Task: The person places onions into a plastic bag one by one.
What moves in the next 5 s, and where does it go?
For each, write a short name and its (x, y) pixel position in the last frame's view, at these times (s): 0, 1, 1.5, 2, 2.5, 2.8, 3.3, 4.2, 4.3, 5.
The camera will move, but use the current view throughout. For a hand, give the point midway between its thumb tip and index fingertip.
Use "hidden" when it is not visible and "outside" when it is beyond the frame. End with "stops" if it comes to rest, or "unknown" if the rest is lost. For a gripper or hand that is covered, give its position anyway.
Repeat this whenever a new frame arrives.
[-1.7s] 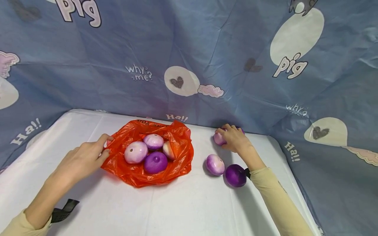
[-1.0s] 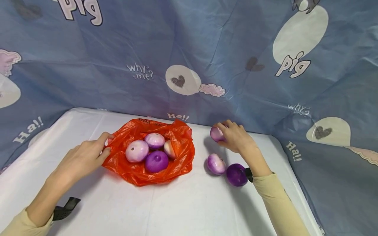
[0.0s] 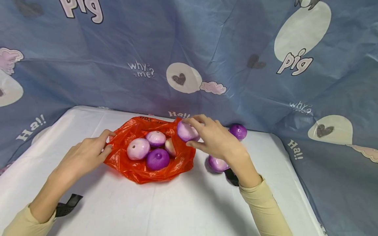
pale purple onion: (188, 130) (158, 143) stops
right hand: (182, 134) (156, 151) (174, 146) (228, 133) (229, 133) (230, 133) (231, 134) stops

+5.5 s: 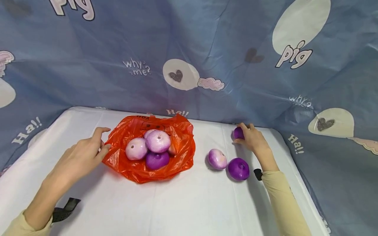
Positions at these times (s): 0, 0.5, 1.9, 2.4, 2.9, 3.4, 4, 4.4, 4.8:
purple and white onion: (239, 133) (239, 133) (195, 125) (178, 126) (154, 128) (137, 132) (136, 128) (134, 127) (141, 124)
right hand: (232, 134) (232, 131) (186, 126) (167, 126) (147, 130) (129, 133) (128, 130) (129, 132) (135, 134)

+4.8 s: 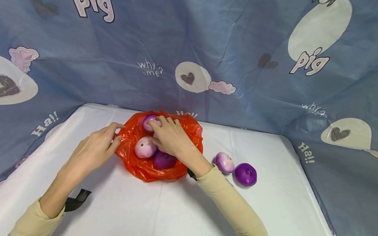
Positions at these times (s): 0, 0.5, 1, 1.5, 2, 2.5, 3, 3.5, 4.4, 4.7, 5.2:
pale purple onion: (224, 163) (224, 163) (224, 163) (224, 161) (220, 163) (221, 162) (221, 157) (220, 155) (207, 141) (193, 133) (159, 125)
right hand: (146, 133) (171, 134) (212, 149) (216, 162) (211, 165) (210, 165) (211, 157) (211, 157) (199, 144) (185, 137) (152, 128)

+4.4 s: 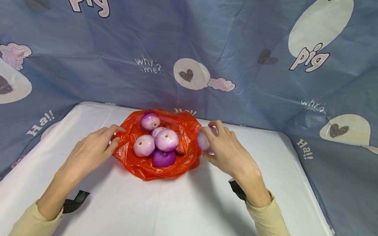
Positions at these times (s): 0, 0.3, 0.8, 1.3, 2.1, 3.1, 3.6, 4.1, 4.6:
pale purple onion: (207, 140) (192, 131) (158, 124) (145, 125) (147, 126) stops
right hand: (198, 142) (184, 136) (151, 126) (136, 126) (139, 132) (177, 137) (209, 146) (228, 159) (234, 170)

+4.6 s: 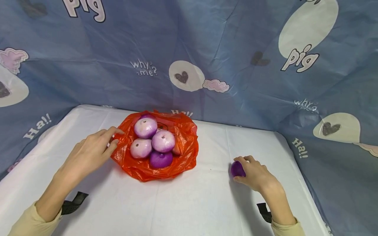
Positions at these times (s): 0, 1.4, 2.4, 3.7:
dark purple onion: (239, 170) (201, 138) (161, 120) (168, 123)
right hand: (230, 169) (194, 139) (153, 121) (160, 124)

